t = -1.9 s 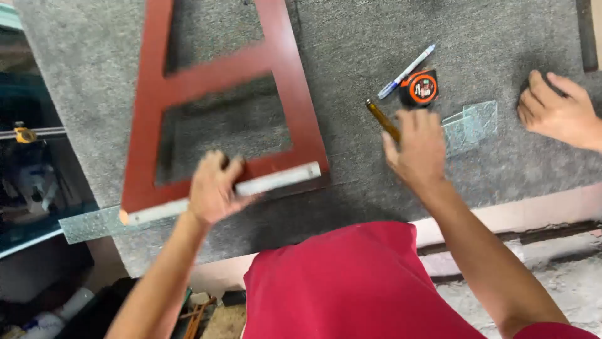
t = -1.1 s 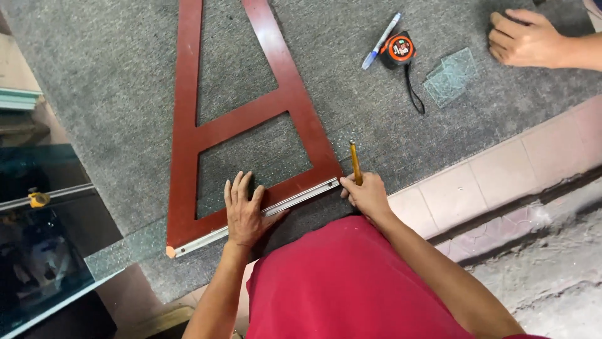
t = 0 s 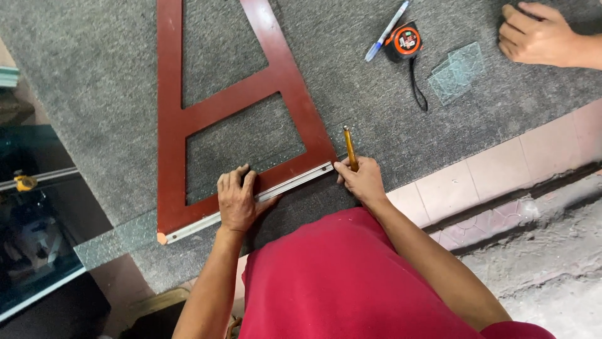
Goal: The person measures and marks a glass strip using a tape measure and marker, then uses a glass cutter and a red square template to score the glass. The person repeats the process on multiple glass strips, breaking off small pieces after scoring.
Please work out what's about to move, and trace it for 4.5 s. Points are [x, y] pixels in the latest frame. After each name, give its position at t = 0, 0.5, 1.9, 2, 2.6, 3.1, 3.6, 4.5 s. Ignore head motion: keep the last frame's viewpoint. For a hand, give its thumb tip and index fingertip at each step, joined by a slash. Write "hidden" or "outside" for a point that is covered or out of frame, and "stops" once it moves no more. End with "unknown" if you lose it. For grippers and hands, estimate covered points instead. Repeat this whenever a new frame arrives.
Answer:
red triangular square template: [229, 101] [227, 102] [226, 100] [226, 101] [227, 103] [210, 132] [204, 115] [204, 112]
amber-handled glass cutter: [352, 158] [409, 167] [352, 154] [351, 155] [369, 182] [346, 194] [334, 169] [357, 178]
left hand: [278, 193]/[255, 175] [276, 198]/[246, 167] [276, 198]/[246, 167] [277, 198]/[246, 167] [274, 201]/[255, 176] [254, 229]/[235, 205] [252, 210]/[229, 188] [252, 205]/[223, 179]
right hand: [337, 164]/[338, 172] [389, 153]/[381, 159] [338, 142]/[340, 144] [338, 143]/[342, 144] [353, 172]/[357, 173] [336, 194]/[331, 195] [314, 172]/[316, 173] [339, 163]/[334, 172]

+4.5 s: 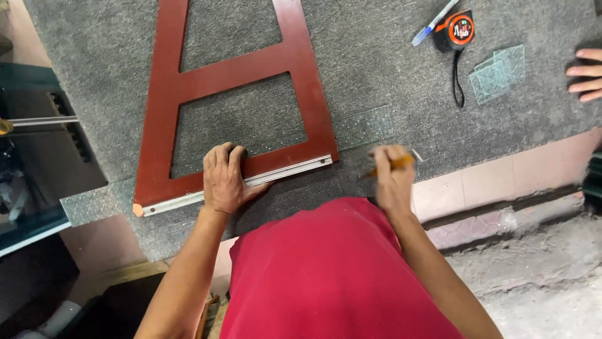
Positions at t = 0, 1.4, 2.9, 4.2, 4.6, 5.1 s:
red triangular square template: [233, 73] [231, 73] outside stops
amber-handled glass cutter: [392, 166] [363, 175] [402, 78] stops
long patterned glass strip: [230, 163] [230, 163] [251, 165] [265, 171] [264, 162] [273, 162]
small square glass piece: hidden hidden hidden [486, 118] [506, 87] [496, 89]
left hand: [267, 181]/[242, 150] [266, 181]/[245, 155] [307, 152]/[290, 143] [347, 148]/[323, 158] [346, 134]/[322, 145] [358, 136]/[333, 146]
right hand: [375, 148]/[366, 157] [348, 160]/[354, 163] [400, 131]/[419, 114] [466, 125]/[455, 151] [483, 97]/[457, 114] [384, 143]/[390, 161]

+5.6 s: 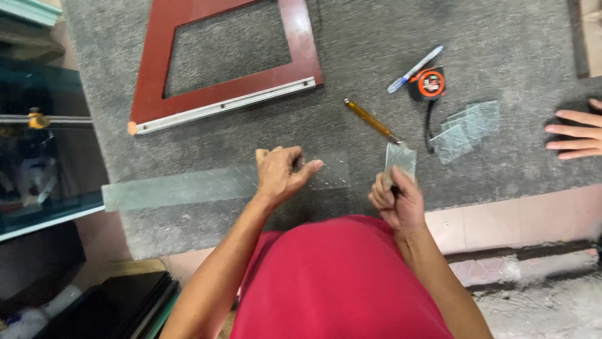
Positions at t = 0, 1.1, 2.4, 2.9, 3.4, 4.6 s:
orange and black tape measure: [428, 84] [430, 85] [382, 111] hidden hidden [223, 176]
white and blue marker: [416, 70] [429, 55] [402, 78] [386, 126] [369, 175] [389, 213]
long patterned glass strip: [228, 183] [215, 185] hidden hidden hidden [226, 180]
small square glass piece: [401, 163] hidden hidden [456, 135] stops
left hand: [321, 163]/[302, 169] [277, 183]/[254, 171] [326, 133]/[322, 121] unknown
right hand: [394, 166]/[386, 190] [405, 83]/[415, 68] [361, 128]/[374, 107] unknown

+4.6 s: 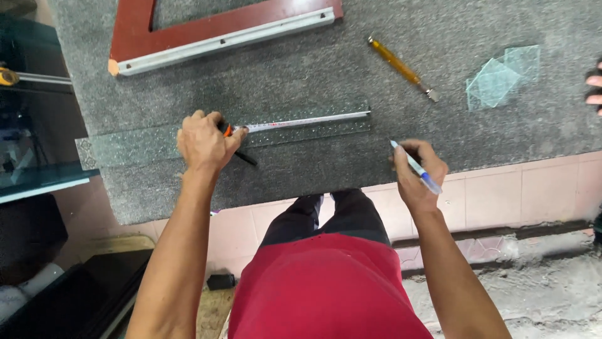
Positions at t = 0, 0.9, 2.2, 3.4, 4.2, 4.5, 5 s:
red triangular square template: [212, 8] [212, 8] [212, 8] [212, 8] [212, 8] [212, 8] outside
amber-handled glass cutter: [402, 68] [402, 68] [402, 68] [402, 68] [402, 68] [402, 68] [406, 3]
orange and black tape measure: [222, 130] [225, 131] [228, 130] [228, 129] [337, 25] [370, 5] [370, 5]
white and blue marker: [416, 168] [363, 150] [326, 155] [348, 177] [430, 23] [434, 15] [436, 20]
left hand: [243, 132]/[224, 125] [244, 131]/[225, 125] [244, 129]/[225, 122] [244, 126]/[228, 127] [367, 8]/[343, 28] outside [259, 51]/[230, 16]
right hand: [395, 146]/[395, 144] [346, 128]/[344, 128] [311, 132]/[308, 132] [332, 153]/[325, 149] [428, 37]/[430, 41] [402, 54]/[421, 35] [372, 16]/outside

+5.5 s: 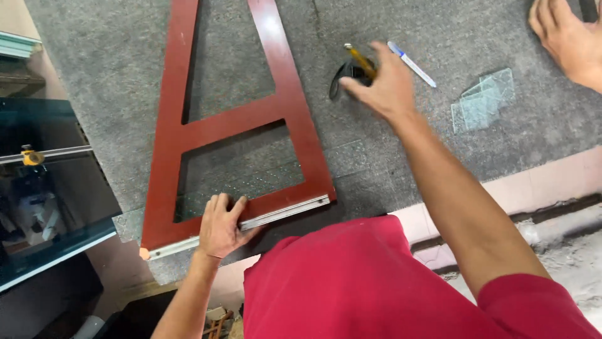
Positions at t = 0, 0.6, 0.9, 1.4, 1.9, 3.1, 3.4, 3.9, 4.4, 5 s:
red triangular square template: [232, 122] [243, 116] [244, 115] [241, 111] stops
amber-handled glass cutter: [367, 66] [380, 166] [361, 180] [359, 181] [361, 180] [396, 199] [411, 197] [401, 189] [375, 183] [358, 178]
orange and black tape measure: [360, 73] [375, 80] stops
left hand: [263, 224]/[244, 200] [273, 217]/[264, 188] [273, 215]/[266, 187] [273, 211]/[264, 185] [276, 211]/[265, 184] [266, 215]/[244, 184] [266, 213]/[240, 188] [265, 212]/[240, 192] [267, 214]/[238, 184] [267, 213]/[238, 183]
right hand: [342, 81]/[370, 45] [358, 173]/[364, 174] [343, 185]/[342, 187] [342, 182]/[341, 185] [343, 182]/[342, 186] [381, 185]/[372, 190] [393, 184]/[389, 182] [379, 178]/[381, 173] [356, 171]/[355, 165] [348, 164]/[352, 169]

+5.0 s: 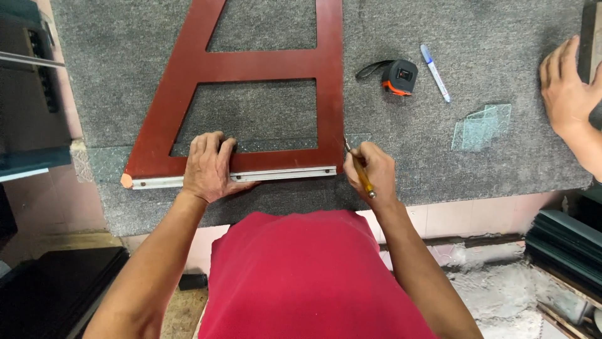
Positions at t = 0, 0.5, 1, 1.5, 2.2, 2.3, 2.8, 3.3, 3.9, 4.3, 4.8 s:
red triangular square template: [259, 66] [261, 67] [234, 83] [235, 68] [234, 65] [233, 65] [226, 65] [225, 65] [232, 68] outside outside
amber-handled glass cutter: [360, 169] [367, 200] [373, 221] [335, 193] [352, 176] [365, 187] [344, 178] [333, 173] [374, 203] [388, 147] [366, 110]
long patterned glass strip: [219, 158] [219, 158] [219, 158] [219, 158] [219, 158] [219, 158] [219, 158] [219, 158] [219, 158] [219, 158] [237, 158]
left hand: [256, 183]/[233, 144] [254, 184]/[236, 151] [224, 199]/[205, 170] [229, 184]/[208, 158] [230, 183]/[212, 152] [230, 183]/[212, 153] [229, 182]/[211, 152] [230, 181]/[211, 152] [234, 192]/[214, 162] [246, 76]/[220, 48] [282, 174]/[264, 140]
right hand: [352, 154]/[356, 159] [355, 186]/[357, 190] [363, 217]/[356, 213] [326, 195]/[321, 191] [336, 171]/[326, 180] [356, 169]/[342, 173] [333, 161]/[334, 161] [325, 156]/[326, 160] [364, 190]/[359, 188] [388, 150]/[390, 143] [381, 130]/[388, 112]

